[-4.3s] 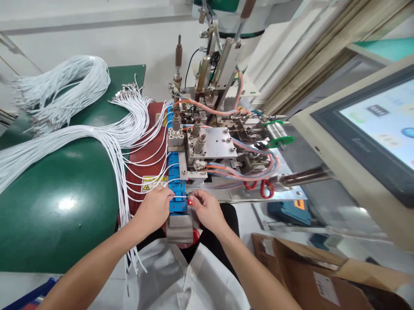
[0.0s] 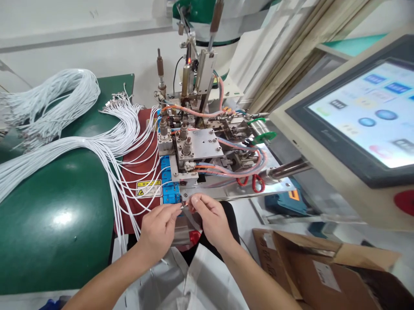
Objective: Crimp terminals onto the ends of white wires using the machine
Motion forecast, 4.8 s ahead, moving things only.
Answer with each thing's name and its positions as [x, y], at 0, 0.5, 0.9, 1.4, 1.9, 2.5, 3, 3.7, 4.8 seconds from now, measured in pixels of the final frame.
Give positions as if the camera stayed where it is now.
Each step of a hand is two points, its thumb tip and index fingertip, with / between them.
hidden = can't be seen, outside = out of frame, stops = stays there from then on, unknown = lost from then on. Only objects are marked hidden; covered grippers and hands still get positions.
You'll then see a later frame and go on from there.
white wire: [181, 205] [179, 207] [179, 206] [177, 205] [177, 213] [176, 204] stops
left hand: [174, 211]/[181, 206] [176, 210]/[180, 200] [177, 209]/[181, 212] [178, 206]/[180, 209] [179, 216]/[183, 217] [177, 205]/[177, 207] [179, 207]/[178, 210] [178, 211]/[175, 205] [176, 209]/[180, 210]
right hand: [191, 198]/[189, 207] [186, 204]/[184, 207] [184, 205]/[182, 207] [183, 202]/[182, 207] [184, 209]/[184, 216] [180, 203]/[181, 206] [181, 203]/[182, 209] [180, 208]/[183, 214] [185, 206]/[187, 214]

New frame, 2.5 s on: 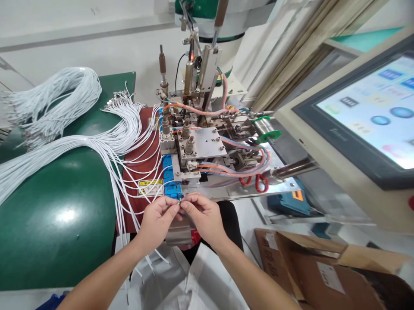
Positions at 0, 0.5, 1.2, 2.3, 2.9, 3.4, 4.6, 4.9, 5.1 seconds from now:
white wire: [178, 204] [179, 205] [179, 209] [179, 206] [180, 204] [175, 199] [174, 198] [166, 183] [166, 183]
left hand: [179, 204]/[179, 207] [181, 207]/[180, 209] [180, 211]/[177, 205] [178, 209]/[182, 210] [179, 208]/[184, 203] [167, 199]/[172, 201] [168, 199]/[170, 202] [161, 200]/[166, 191] [161, 252]/[160, 253]
right hand: [183, 202]/[183, 205] [184, 202]/[184, 209] [182, 208]/[185, 214] [188, 206]/[190, 214] [187, 205]/[186, 211] [188, 197]/[187, 203] [190, 189]/[192, 201] [203, 189]/[198, 200] [207, 192]/[202, 204]

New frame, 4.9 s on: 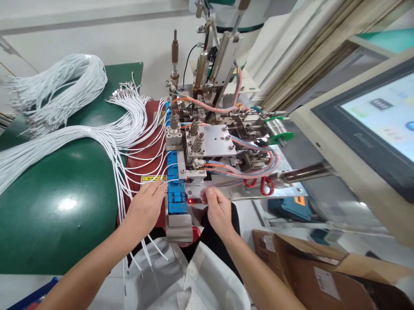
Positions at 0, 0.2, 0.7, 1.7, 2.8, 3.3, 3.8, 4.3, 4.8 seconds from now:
white wire: hidden [158, 251] [189, 208] [188, 201] [186, 203] [185, 199] [187, 200] [186, 199] [186, 204]
left hand: [164, 197]/[170, 188] [161, 249]/[161, 249] [182, 209]/[186, 205] [188, 202]/[193, 202] [186, 206]/[188, 210] [186, 201]/[186, 205] [186, 202]/[187, 205] [185, 201]/[185, 205] [184, 207]/[186, 211]
right hand: [208, 189]/[202, 199] [212, 191]/[206, 203] [209, 207]/[200, 203] [198, 200]/[194, 202] [194, 203]/[191, 207] [193, 200]/[190, 203] [192, 200]/[192, 204] [192, 199]/[190, 203] [191, 203]/[193, 210]

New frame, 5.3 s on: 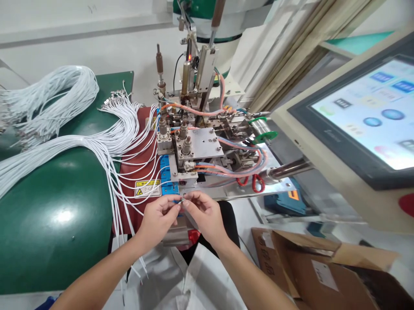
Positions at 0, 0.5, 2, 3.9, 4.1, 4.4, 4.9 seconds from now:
white wire: [179, 203] [180, 203] [172, 200] [162, 184] stops
white wire: hidden hidden hidden hidden [172, 251] [178, 229] [159, 246]
left hand: [178, 205]/[180, 200] [178, 206]/[180, 202] [162, 201]/[166, 202] [161, 263]/[158, 267] [173, 260]/[175, 258] [177, 233]/[180, 231] [160, 240]/[160, 238]

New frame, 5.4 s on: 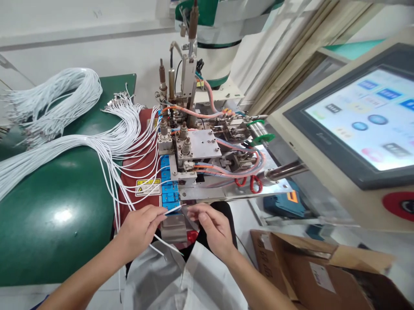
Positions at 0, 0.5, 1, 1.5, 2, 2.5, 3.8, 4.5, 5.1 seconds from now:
white wire: [171, 210] [178, 208] [180, 203] [175, 206] [172, 204] [173, 203] [175, 206] [177, 205] [172, 198]
left hand: [160, 216]/[166, 212] [178, 212]/[180, 207] [173, 213]/[179, 207] [173, 207]/[178, 210] [172, 205]/[176, 208] [171, 207]/[175, 207] [172, 207]/[174, 211] [175, 209]/[181, 204] [164, 199]/[170, 199]
right hand: [201, 214]/[190, 212] [185, 204]/[183, 210] [189, 200]/[183, 209] [179, 203]/[179, 209] [178, 202]/[176, 206] [177, 203]/[176, 208] [181, 201]/[181, 212] [184, 205]/[181, 211] [185, 197]/[183, 201]

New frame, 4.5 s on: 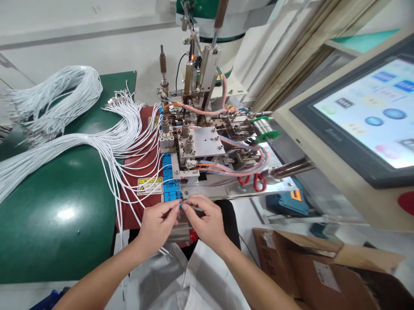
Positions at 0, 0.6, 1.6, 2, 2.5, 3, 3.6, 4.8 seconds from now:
white wire: [180, 204] [174, 197] [173, 197] [173, 197] [164, 181] stops
white wire: hidden hidden hidden hidden [155, 247] [184, 207] [186, 204] [181, 202]
left hand: [177, 208]/[183, 203] [166, 198]/[172, 198] [165, 196]/[168, 198] [166, 198]/[168, 200] [154, 241]/[149, 249] [178, 211]/[184, 206] [185, 208]/[188, 206] [179, 206]/[182, 207]
right hand: [186, 205]/[184, 210] [187, 196]/[185, 200] [184, 189]/[187, 201] [185, 189]/[190, 201] [209, 185]/[205, 198] [198, 205]/[193, 205] [193, 203]/[191, 206] [187, 202]/[186, 209]

